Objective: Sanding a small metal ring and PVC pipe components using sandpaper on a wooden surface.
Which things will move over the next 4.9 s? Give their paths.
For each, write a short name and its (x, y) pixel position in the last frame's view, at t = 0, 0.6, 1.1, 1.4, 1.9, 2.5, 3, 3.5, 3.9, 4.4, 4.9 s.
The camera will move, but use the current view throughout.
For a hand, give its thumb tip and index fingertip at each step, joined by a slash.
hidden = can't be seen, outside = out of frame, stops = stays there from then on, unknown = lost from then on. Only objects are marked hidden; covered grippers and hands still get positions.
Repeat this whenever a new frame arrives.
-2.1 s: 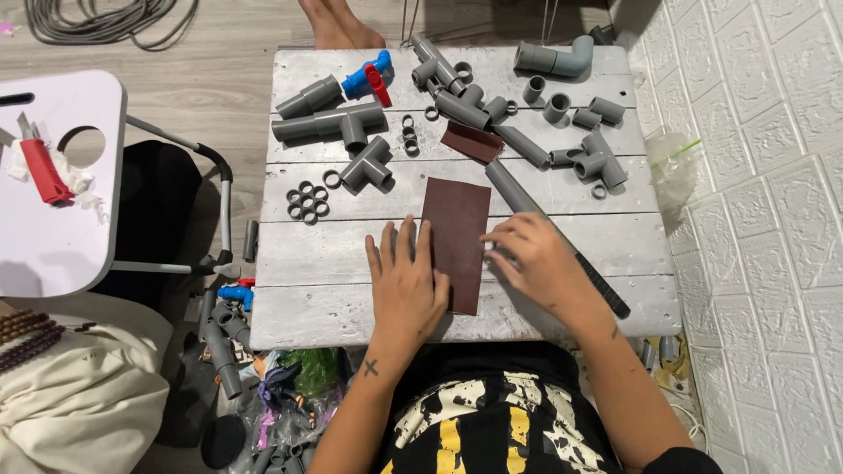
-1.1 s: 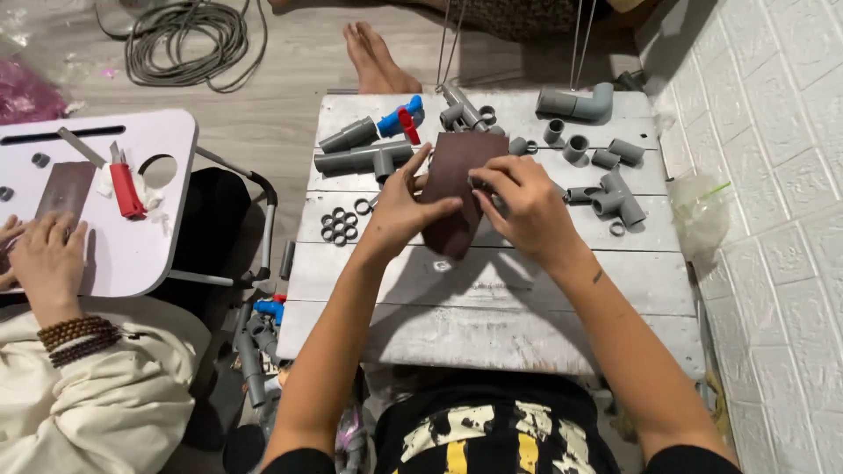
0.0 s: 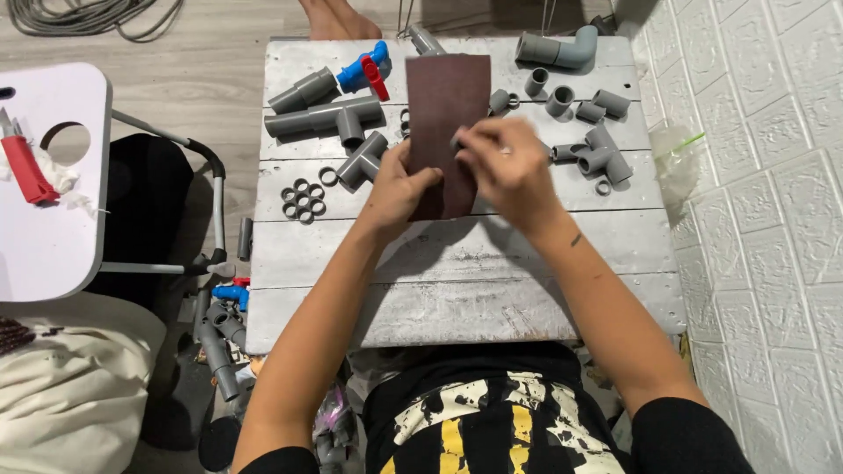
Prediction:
flat maroon sandpaper sheet: (447, 134) (437, 205) (439, 231) (422, 238) stops
small gray ring: (457, 141) (490, 166) (494, 242) (474, 249) (469, 227) (467, 222) (468, 264) (487, 250) (496, 264) (504, 284) (476, 243)
left hand: (447, 176)/(452, 155) (417, 224)/(428, 168) (447, 261)/(436, 229) (424, 263)/(418, 214) (441, 253)/(418, 216) (440, 251)/(417, 214) (441, 257)/(419, 218) (491, 266)/(482, 236) (496, 271)/(494, 250) (504, 305)/(489, 260) (432, 247)/(433, 257)
right hand: (460, 146)/(458, 131) (490, 177)/(489, 159) (497, 248)/(490, 234) (479, 250)/(470, 243) (469, 232)/(464, 222) (464, 228)/(462, 211) (467, 270)/(466, 246) (490, 257)/(493, 231) (515, 259)/(505, 247) (506, 284)/(498, 275) (479, 245)/(481, 236)

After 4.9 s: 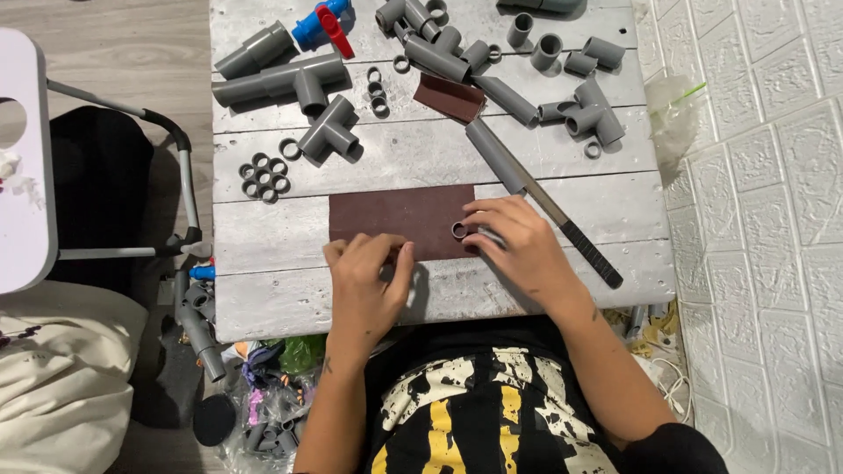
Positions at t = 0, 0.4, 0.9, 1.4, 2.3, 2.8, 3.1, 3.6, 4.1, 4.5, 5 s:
flat maroon sandpaper sheet: (402, 224) (402, 224) (402, 224) (402, 224) (442, 231) (439, 224) stops
small gray ring: (460, 230) (457, 236) (456, 221) (464, 220) (488, 244) (442, 216) (433, 183) (442, 223) (446, 253) (430, 175) (443, 222)
left hand: (411, 240)/(413, 250) (437, 247)/(427, 225) (440, 245)/(430, 226) (440, 246)/(430, 227) (433, 269)/(434, 217) (445, 263)/(423, 232) (446, 263)/(423, 239) (449, 272)/(422, 254) stops
right hand: (463, 233)/(465, 223) (457, 237)/(453, 229) (457, 219)/(450, 214) (463, 219)/(459, 215) (487, 244)/(484, 236) (442, 214)/(438, 211) (432, 180)/(429, 178) (448, 227)/(437, 219) (450, 256)/(442, 251) (430, 175)/(424, 170) (445, 226)/(437, 220)

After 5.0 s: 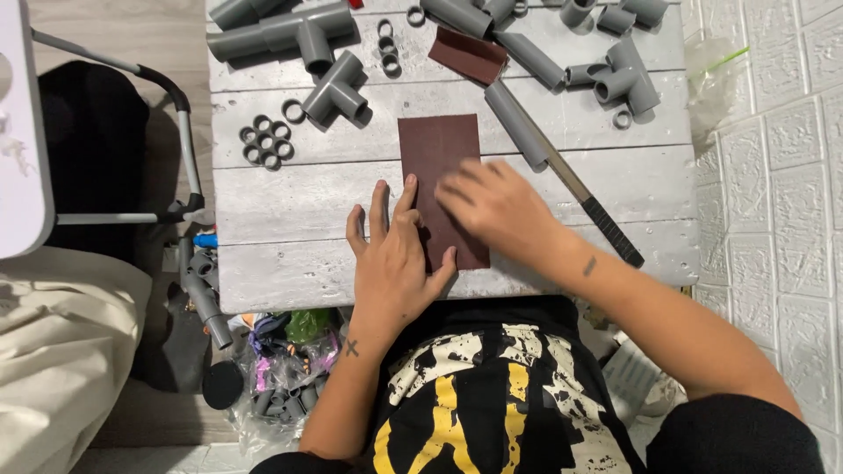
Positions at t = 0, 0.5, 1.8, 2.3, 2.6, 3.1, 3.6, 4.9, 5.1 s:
small gray ring: (445, 191) (439, 172) (439, 172) (439, 172) (439, 172) (439, 172) (439, 172) (426, 172) (444, 160)
left hand: (449, 249)/(422, 229) (427, 232)/(408, 185) (400, 221)/(520, 177) (565, 269)/(586, 115) (566, 255)/(562, 99) (467, 219)/(451, 86) (433, 119)/(410, 41) (469, 261)/(463, 234) (466, 259)/(463, 235)
right hand: (448, 196)/(439, 189) (461, 186)/(467, 178) (516, 224)/(534, 115) (520, 349)/(500, 204) (533, 274)/(512, 138) (538, 316)/(495, 147) (650, 196)/(529, 70) (430, 174)/(422, 171) (446, 160)/(443, 160)

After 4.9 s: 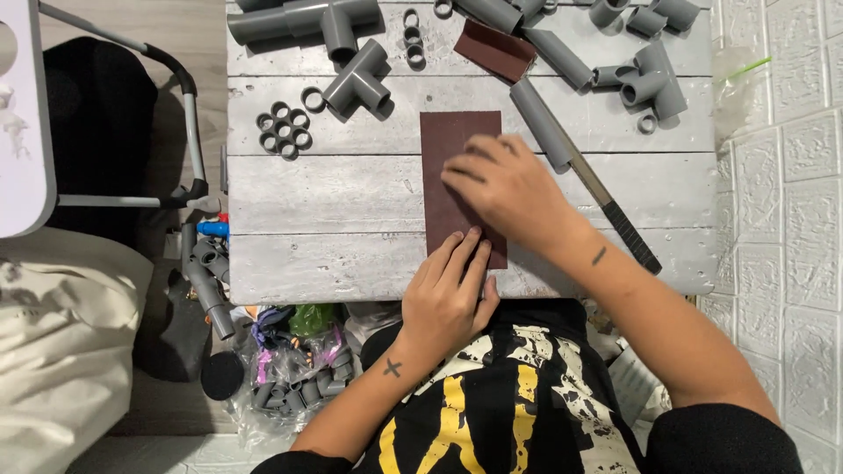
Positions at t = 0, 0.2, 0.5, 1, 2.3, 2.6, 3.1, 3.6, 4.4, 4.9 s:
small gray ring: (452, 178) (471, 166) (463, 202) (444, 172) (441, 134) (441, 192) (445, 195) (440, 149) (441, 189) (497, 245)
left hand: (491, 272)/(486, 243) (488, 269)/(486, 244) (492, 271)/(493, 245) (489, 263)/(489, 244) (484, 261)/(488, 244) (484, 260)/(487, 243) (484, 261)/(487, 244) (484, 260)/(489, 243) (484, 260)/(488, 241) (456, 252)/(459, 264)
right hand: (455, 180)/(447, 175) (472, 166)/(468, 165) (462, 206)/(459, 202) (445, 175)/(444, 170) (442, 135)/(439, 133) (440, 203)/(443, 182) (451, 196)/(443, 192) (444, 153)/(436, 150) (445, 193)/(436, 190) (505, 252)/(488, 227)

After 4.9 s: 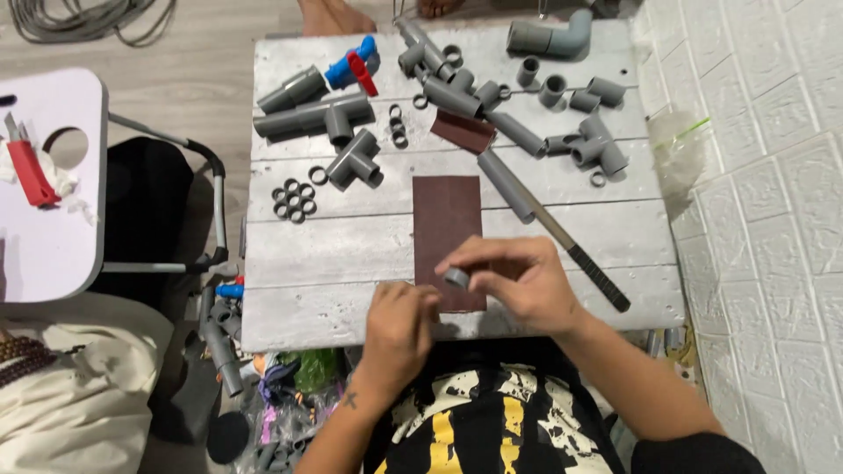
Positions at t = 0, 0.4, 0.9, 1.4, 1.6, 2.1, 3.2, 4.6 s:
small gray ring: (456, 278) (462, 279) (434, 118) (431, 116) (434, 117) (431, 112) (428, 111) (417, 108)
small folded maroon sandpaper: (462, 130) (462, 130) (455, 124) (459, 95) (446, 102) (443, 99) (446, 107) (421, 103)
left hand: (435, 294)/(439, 306) (455, 285)/(456, 257) (438, 119)/(432, 77) (433, 123)/(434, 101) (436, 129)/(431, 105) (435, 121)/(426, 101) (431, 121)/(423, 98) (421, 118)/(411, 97)
right hand: (466, 285)/(453, 266) (468, 295)/(465, 250) (461, 119)/(463, 103) (464, 113)/(478, 117) (449, 123)/(456, 112) (451, 135)/(438, 102) (453, 131)/(465, 78) (438, 142)/(427, 104)

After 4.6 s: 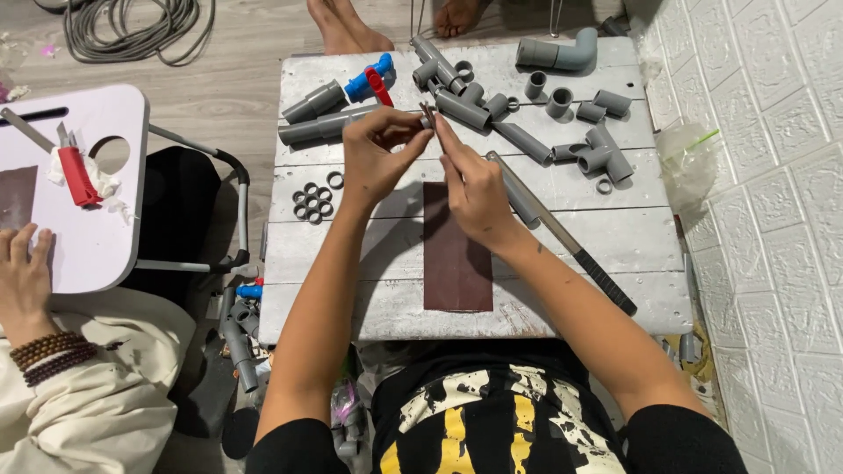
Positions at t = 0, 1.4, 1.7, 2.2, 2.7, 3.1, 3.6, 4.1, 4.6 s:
small gray ring: (427, 122) (438, 129) (433, 128) (440, 132) stops
small folded maroon sandpaper: (432, 121) (447, 129) (445, 131) (448, 131) (463, 120) (455, 134) stops
left hand: (430, 131)/(421, 112) (440, 138)/(430, 124) (438, 135)/(427, 123) (444, 140)/(434, 127) (443, 148)/(433, 133) (444, 141)/(438, 120) (446, 142)/(440, 122) stops
right hand: (446, 153)/(435, 117) (463, 144)/(444, 107) (464, 148)/(442, 116) (460, 142)/(439, 109) (472, 134)/(462, 100) (467, 133)/(450, 137) (458, 141)/(454, 134) (462, 136)/(452, 127) (460, 147)/(453, 127)

